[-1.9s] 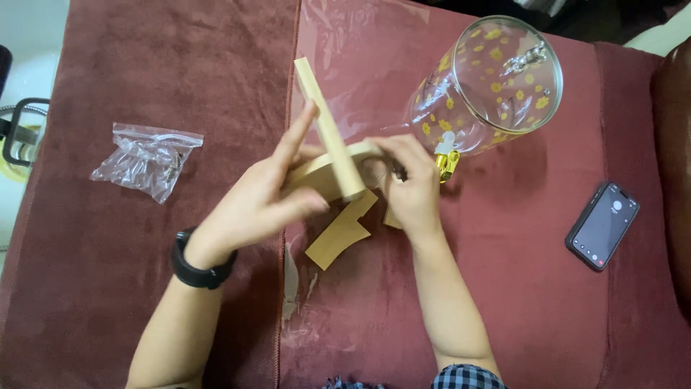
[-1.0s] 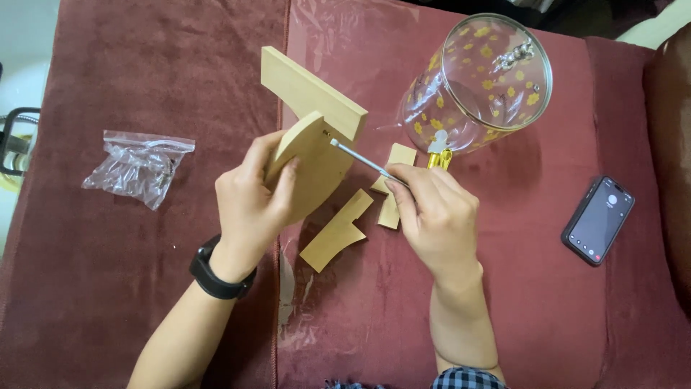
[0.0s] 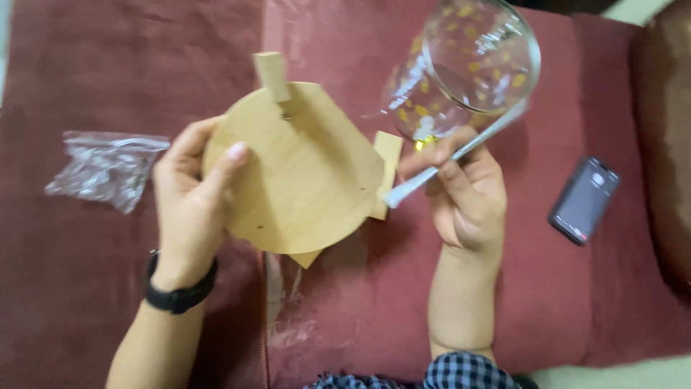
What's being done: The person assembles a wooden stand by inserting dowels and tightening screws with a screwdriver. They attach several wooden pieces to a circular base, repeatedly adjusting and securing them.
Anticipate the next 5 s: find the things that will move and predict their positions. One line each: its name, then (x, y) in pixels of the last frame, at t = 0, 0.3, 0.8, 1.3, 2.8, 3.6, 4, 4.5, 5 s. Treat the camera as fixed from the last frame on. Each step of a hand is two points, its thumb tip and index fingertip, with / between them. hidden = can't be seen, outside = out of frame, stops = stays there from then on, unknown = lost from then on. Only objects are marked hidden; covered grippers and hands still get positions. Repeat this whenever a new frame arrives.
round wooden base with one attached leg: (294, 168) (299, 171) (294, 166) (296, 168) (289, 164) (279, 143) (290, 142) (296, 143) (309, 145)
thin silver screwdriver: (456, 155) (462, 154) (435, 171) (430, 164) (359, 180) (348, 156) (345, 150) (349, 161) (354, 157)
left hand: (243, 146)/(237, 119) (255, 153)/(249, 129) (254, 152)/(244, 130) (256, 154)/(248, 131) (269, 159)/(266, 131) (272, 157)/(271, 128) (284, 166)/(283, 138) (296, 164)/(308, 141) (293, 166)/(300, 143)
right hand: (448, 162)/(440, 161) (453, 157)/(445, 154) (410, 174)/(435, 164) (428, 164)/(438, 158) (354, 187)/(359, 189) (355, 164)/(354, 158) (360, 159)/(352, 155) (350, 165)/(349, 178) (353, 160)/(364, 185)

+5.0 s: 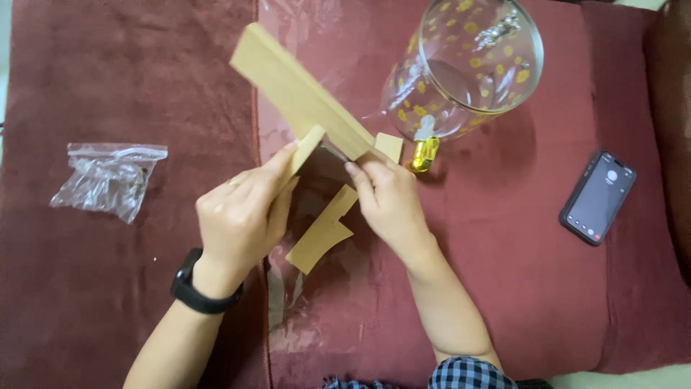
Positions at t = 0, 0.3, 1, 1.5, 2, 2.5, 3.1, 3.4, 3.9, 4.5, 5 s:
round wooden base with one attached leg: (301, 153) (307, 159) (282, 184) (276, 182) (263, 179) (260, 163) (244, 151) (250, 148) (263, 146) stops
thin silver screwdriver: (351, 162) (353, 171) (339, 176) (338, 188) (327, 181) (315, 174) (290, 150) (306, 150) (319, 157) (306, 159) (308, 153)
left hand: (286, 175)/(292, 151) (292, 183)/(298, 156) (272, 199)/(194, 99) (307, 197)/(170, 112) (270, 188)/(258, 127) (260, 154)/(262, 112) (244, 147)/(226, 92) (241, 166)/(237, 92) (252, 169)/(260, 99) (252, 164)/(254, 94) (247, 170)/(255, 96)
right hand: (350, 166)/(362, 191) (351, 171)/(359, 203) (342, 179)/(347, 197) (335, 187)/(332, 189) (325, 196)/(327, 194) (316, 170)/(323, 177) (299, 141)/(304, 147) (310, 154)/(317, 151) (324, 163)/(321, 158) (305, 166)/(312, 177) (318, 155)/(324, 160)

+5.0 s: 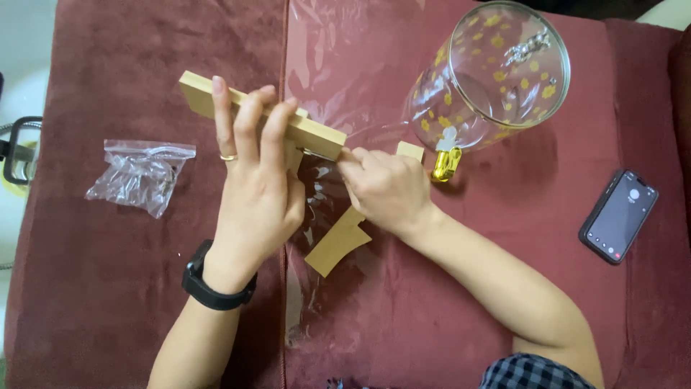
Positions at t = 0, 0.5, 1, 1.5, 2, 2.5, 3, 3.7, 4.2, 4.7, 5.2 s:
round wooden base with one attached leg: (293, 155) (291, 158) (287, 157) (284, 156) (290, 158) (293, 159) (282, 154) (289, 157) (294, 163) (277, 190) (300, 182)
thin silver screwdriver: (335, 160) (346, 162) (334, 160) (330, 159) (335, 160) (341, 161) (331, 151) (334, 155) (352, 167) (293, 193) (315, 176)
left hand: (279, 175)/(295, 105) (277, 173)/(290, 105) (280, 183)/(284, 103) (279, 180)/(281, 103) (284, 175)/(281, 101) (289, 167)/(282, 102) (282, 183)/(270, 96) (284, 182)/(282, 101) (289, 181)/(289, 105) (216, 158)/(246, 113) (248, 184)/(232, 122)
right hand: (345, 162)/(350, 168) (349, 168)/(343, 159) (349, 150)/(341, 154) (339, 152)/(343, 158) (341, 164)/(343, 157) (349, 153)/(351, 168) (342, 143)/(341, 144) (338, 158)/(346, 161) (359, 172)/(362, 171) (274, 229)/(298, 186) (325, 185)/(317, 173)

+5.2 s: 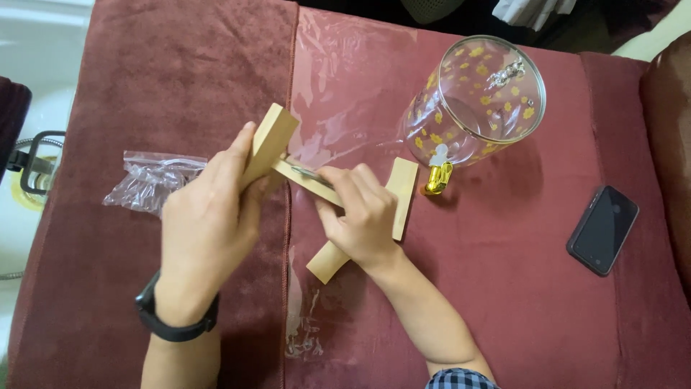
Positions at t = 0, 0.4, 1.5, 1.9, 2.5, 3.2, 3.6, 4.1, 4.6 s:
round wooden base with one attached leg: (306, 182) (386, 148) (372, 190) (395, 241) (406, 293) (376, 279) stops
thin silver screwdriver: (318, 177) (353, 197) (351, 251) (505, 240) (425, 228) (414, 253) (402, 242) stops
left hand: (258, 181)/(248, 126) (317, 178)/(310, 141) (322, 182)/(323, 163) (330, 199)/(336, 190) (369, 238)/(376, 231) (354, 238)/(372, 224) (357, 234)/(366, 224) (360, 240)/(363, 225) (360, 239)/(369, 222)
right hand: (327, 187)/(321, 173) (364, 184)/(361, 185) (341, 244)/(341, 215) (497, 260)/(496, 234) (430, 221)/(434, 222) (437, 250)/(428, 245) (421, 246)/(407, 233) (410, 248)/(405, 238) (413, 240)/(408, 233)

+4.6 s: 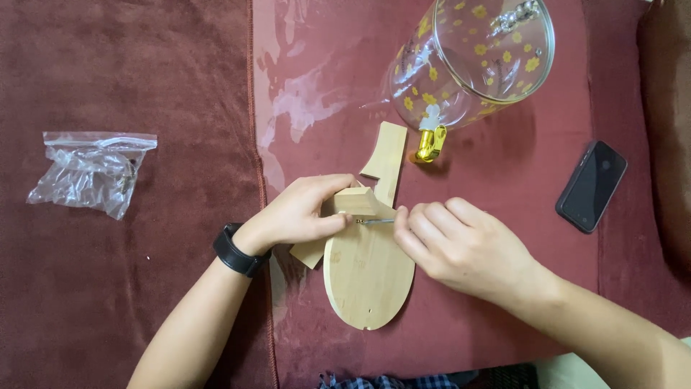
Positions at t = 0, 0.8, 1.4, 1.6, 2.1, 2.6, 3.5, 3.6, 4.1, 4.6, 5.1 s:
round wooden base with one attached leg: (369, 263) (369, 262) (377, 263) (392, 267) (410, 322) (405, 278) (402, 297) (398, 291) (400, 284) (378, 262) (386, 183)
thin silver screwdriver: (396, 221) (417, 217) (399, 231) (426, 257) hidden hidden (450, 293) (455, 290) (475, 278) (494, 268) (505, 183)
left hand: (350, 221)/(358, 201) (356, 217)/(354, 203) (357, 227)/(369, 205) (381, 257)/(399, 214) (424, 292)/(446, 257) (430, 268)/(438, 263) (428, 322)/(441, 266) (394, 303)/(409, 273) (377, 287)/(415, 255) (323, 230)/(328, 214) (305, 159)/(307, 144)
right hand: (412, 224)/(406, 216) (402, 219)/(403, 211) (418, 232)/(423, 236) (435, 260)/(446, 266) (506, 305)/(495, 292) (476, 282)/(471, 298) (460, 300)/(459, 290) (453, 290)/(452, 281) (451, 275)/(463, 282) (494, 271)/(493, 259) (497, 192)/(476, 188)

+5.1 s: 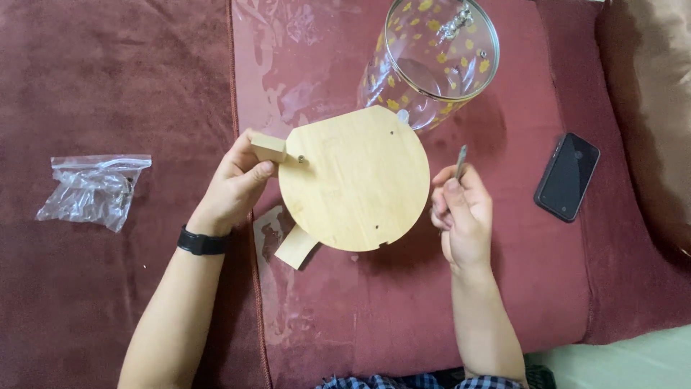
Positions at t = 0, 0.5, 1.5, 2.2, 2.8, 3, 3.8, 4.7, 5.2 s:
round wooden base with one attached leg: (353, 178) (349, 217) (343, 270) (341, 250) (347, 244) (347, 246) (342, 253) (333, 248) (332, 250)
thin silver screwdriver: (460, 170) (416, 208) (376, 197) (366, 186) (394, 201) (394, 206) (387, 229) (353, 218) (351, 213)
left hand: (276, 162)/(278, 149) (292, 171)/(301, 163) (317, 187)/(325, 187) (313, 179)/(322, 176) (331, 188)/(334, 173) (336, 200)/(340, 167) (356, 217)/(351, 224) (327, 187)/(339, 182) (328, 184)/(325, 192)
right hand: (453, 178)/(437, 177) (426, 182)/(416, 171) (366, 195)/(353, 207) (354, 189)/(348, 189) (377, 204)/(374, 199) (377, 208)/(377, 202) (389, 238)/(396, 225) (378, 221)/(376, 218) (377, 217)/(368, 208)

